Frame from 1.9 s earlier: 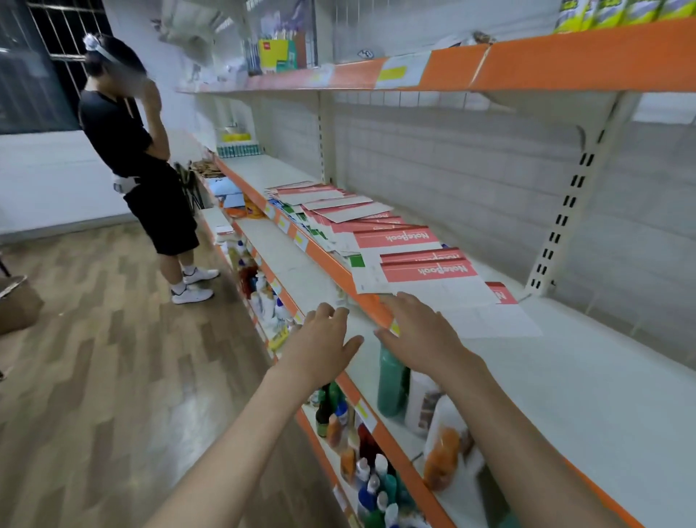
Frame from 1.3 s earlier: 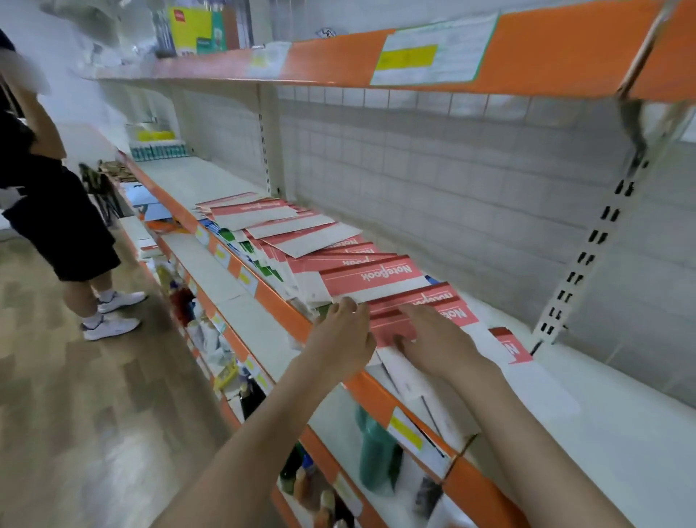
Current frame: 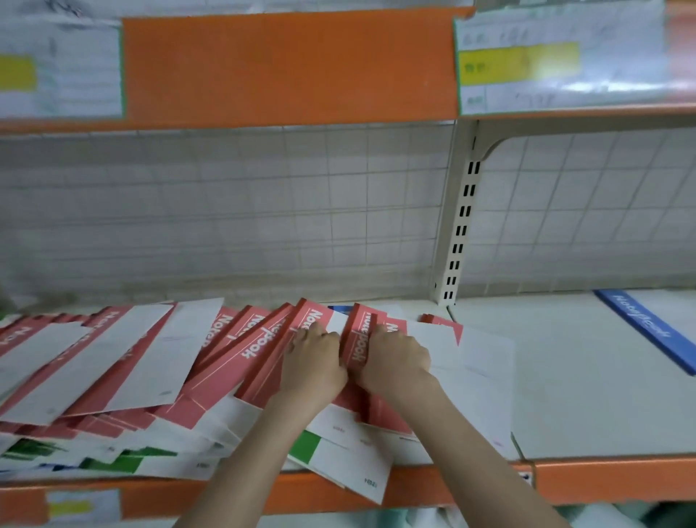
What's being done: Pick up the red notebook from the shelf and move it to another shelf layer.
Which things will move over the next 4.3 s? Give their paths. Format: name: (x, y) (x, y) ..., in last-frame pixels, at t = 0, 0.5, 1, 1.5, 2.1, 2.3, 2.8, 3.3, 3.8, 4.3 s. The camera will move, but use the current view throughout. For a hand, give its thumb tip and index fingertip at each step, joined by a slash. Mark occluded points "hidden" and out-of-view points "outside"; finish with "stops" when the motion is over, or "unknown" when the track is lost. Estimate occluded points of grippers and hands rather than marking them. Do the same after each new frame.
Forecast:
stack of red-and-white notebooks: (397, 370) (389, 366) (390, 370) (357, 363) (346, 367) (352, 367) (346, 366) (343, 366) (338, 371) (329, 305)
left hand: (337, 352)/(336, 343) (363, 350)/(365, 338) (368, 327)/(381, 326) (323, 329)/(322, 321) (314, 333)/(317, 326) (323, 338)/(327, 330) (316, 340)/(322, 327) (309, 340)/(316, 333) (306, 310)/(324, 319) (294, 290)/(290, 276)
right hand: (363, 355)/(382, 329) (408, 313)/(411, 324) (376, 331)/(360, 306) (401, 340)/(422, 321) (415, 329)/(413, 318) (386, 304)/(382, 291) (391, 327)/(381, 312) (404, 340)/(405, 313) (314, 312)/(313, 310) (354, 281)/(355, 292)

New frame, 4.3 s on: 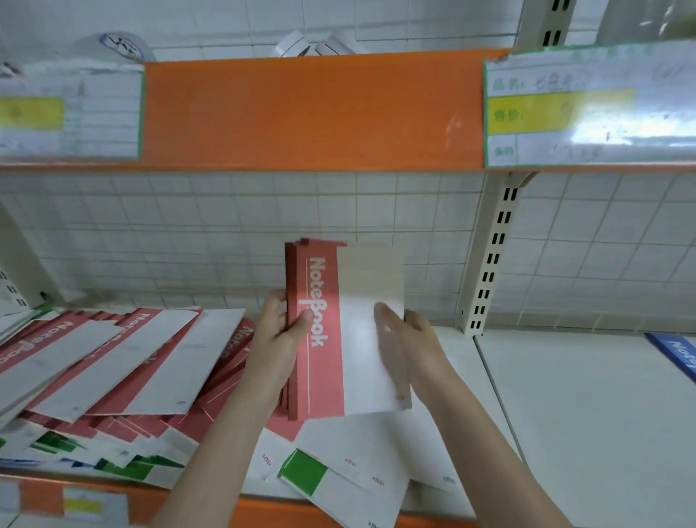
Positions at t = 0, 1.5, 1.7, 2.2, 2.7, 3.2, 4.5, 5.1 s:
stack of red-and-white notebooks: (347, 329) (681, 432) outside outside hidden outside outside outside
left hand: (312, 310)/(309, 296) (644, 375)/(651, 396) outside outside unknown
right hand: (374, 305)/(375, 316) outside outside unknown

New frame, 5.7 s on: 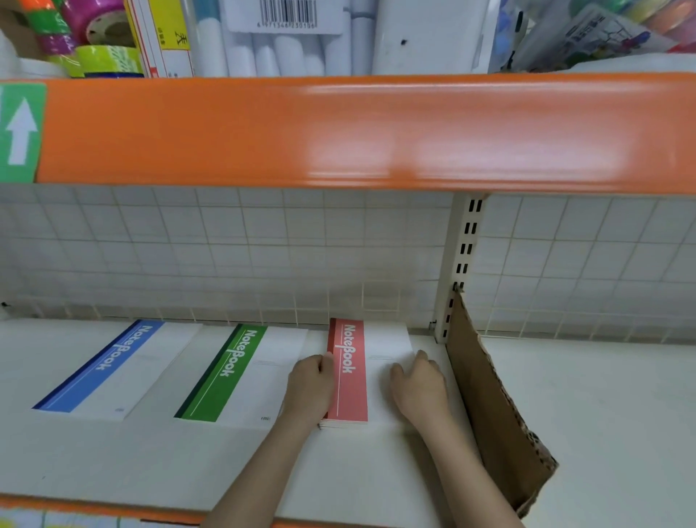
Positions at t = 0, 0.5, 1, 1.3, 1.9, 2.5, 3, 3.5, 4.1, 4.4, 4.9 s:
stack of red-and-white notebooks: (370, 371) (370, 370) (385, 368) (385, 368) hidden hidden hidden hidden hidden hidden hidden
left hand: (323, 349)/(331, 379) (322, 368)/(343, 363) (251, 366)/(255, 347) (50, 416)/(66, 388) outside outside outside outside outside outside outside
right hand: (400, 361)/(414, 354) (392, 373)/(402, 361) (312, 362)/(317, 340) (124, 400)/(132, 374) outside outside outside outside outside outside outside

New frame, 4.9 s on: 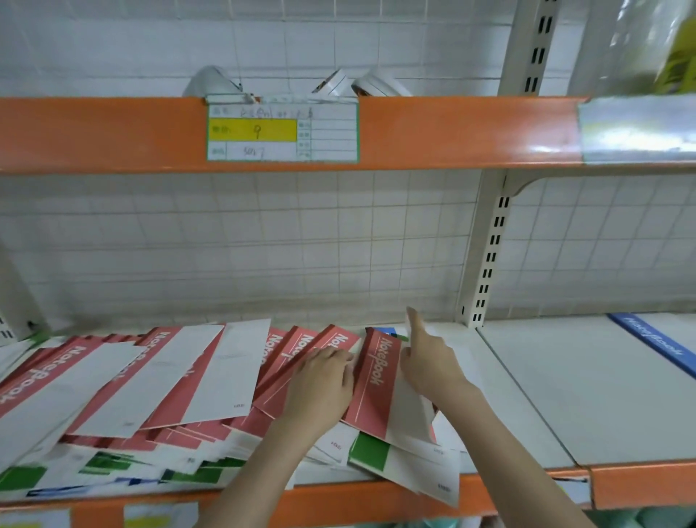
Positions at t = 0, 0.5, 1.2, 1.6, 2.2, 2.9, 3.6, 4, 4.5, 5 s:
stack of red-and-white notebooks: (394, 390) (390, 394) (364, 403) (355, 407) (356, 401) (338, 384) (319, 327) (318, 327) (439, 364) outside
left hand: (354, 361)/(356, 346) (368, 381)/(376, 354) (320, 372)/(307, 344) (311, 360)/(335, 361) (308, 368)/(280, 335) (312, 362)/(310, 336) (287, 303)/(285, 289) (290, 333)/(283, 316) (398, 329)/(411, 346) outside
right hand: (410, 346)/(407, 313) (358, 347)/(384, 368) (332, 337)/(342, 356) (325, 331)/(340, 329) (331, 329)/(334, 346) (351, 338)/(346, 326) (350, 296)/(363, 283) (352, 332)/(336, 335) (480, 361)/(473, 383) outside

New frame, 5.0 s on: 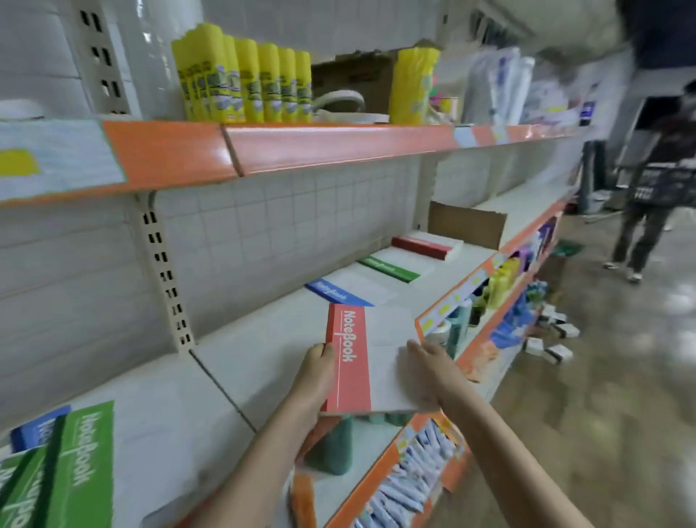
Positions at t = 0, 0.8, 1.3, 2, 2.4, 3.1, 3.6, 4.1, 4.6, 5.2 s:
stack of red-and-white notebooks: (375, 359) (545, 359) (551, 303) (467, 256) (451, 245) (428, 244) (423, 245) stops
left hand: (335, 341)/(350, 357) (527, 328)/(528, 344) (535, 277)/(530, 290) (461, 239)/(458, 246) (446, 233)/(449, 240) (433, 235)/(433, 237) (426, 236)/(429, 236) (424, 240)/(423, 239) (423, 240)/(430, 241) (422, 245)/(419, 239)
right hand: (410, 343)/(405, 358) (601, 350)/(592, 362) (594, 290)/(581, 299) (497, 237)/(490, 247) (473, 225)/(473, 233) (445, 223)/(444, 232) (442, 229)/(438, 234) (439, 234)/(433, 237) (440, 231)/(431, 231) (441, 237)/(440, 238)

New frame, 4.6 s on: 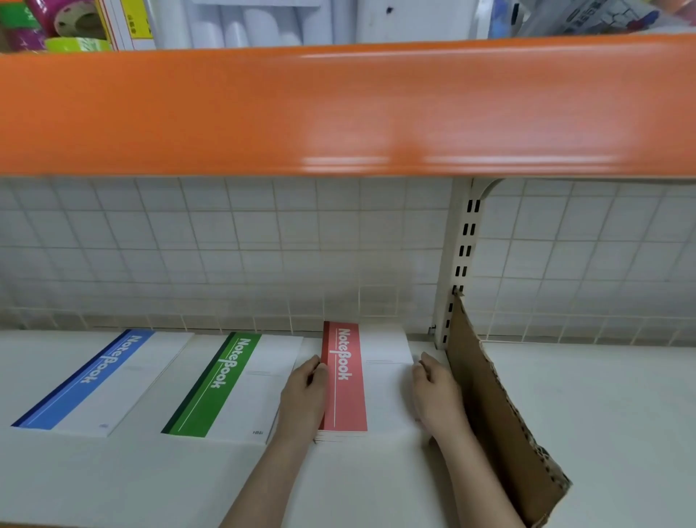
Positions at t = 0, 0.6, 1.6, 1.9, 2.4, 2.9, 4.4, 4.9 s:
stack of red-and-white notebooks: (369, 377) (369, 377) (385, 373) (385, 373) hidden hidden hidden hidden
left hand: (320, 365)/(337, 375) (319, 373)/(341, 357) (177, 383)/(182, 360) (28, 421)/(33, 394) outside outside outside outside
right hand: (419, 365)/(419, 353) (409, 380)/(395, 381) (268, 366)/(285, 323) (123, 401)/(145, 353) outside outside outside outside

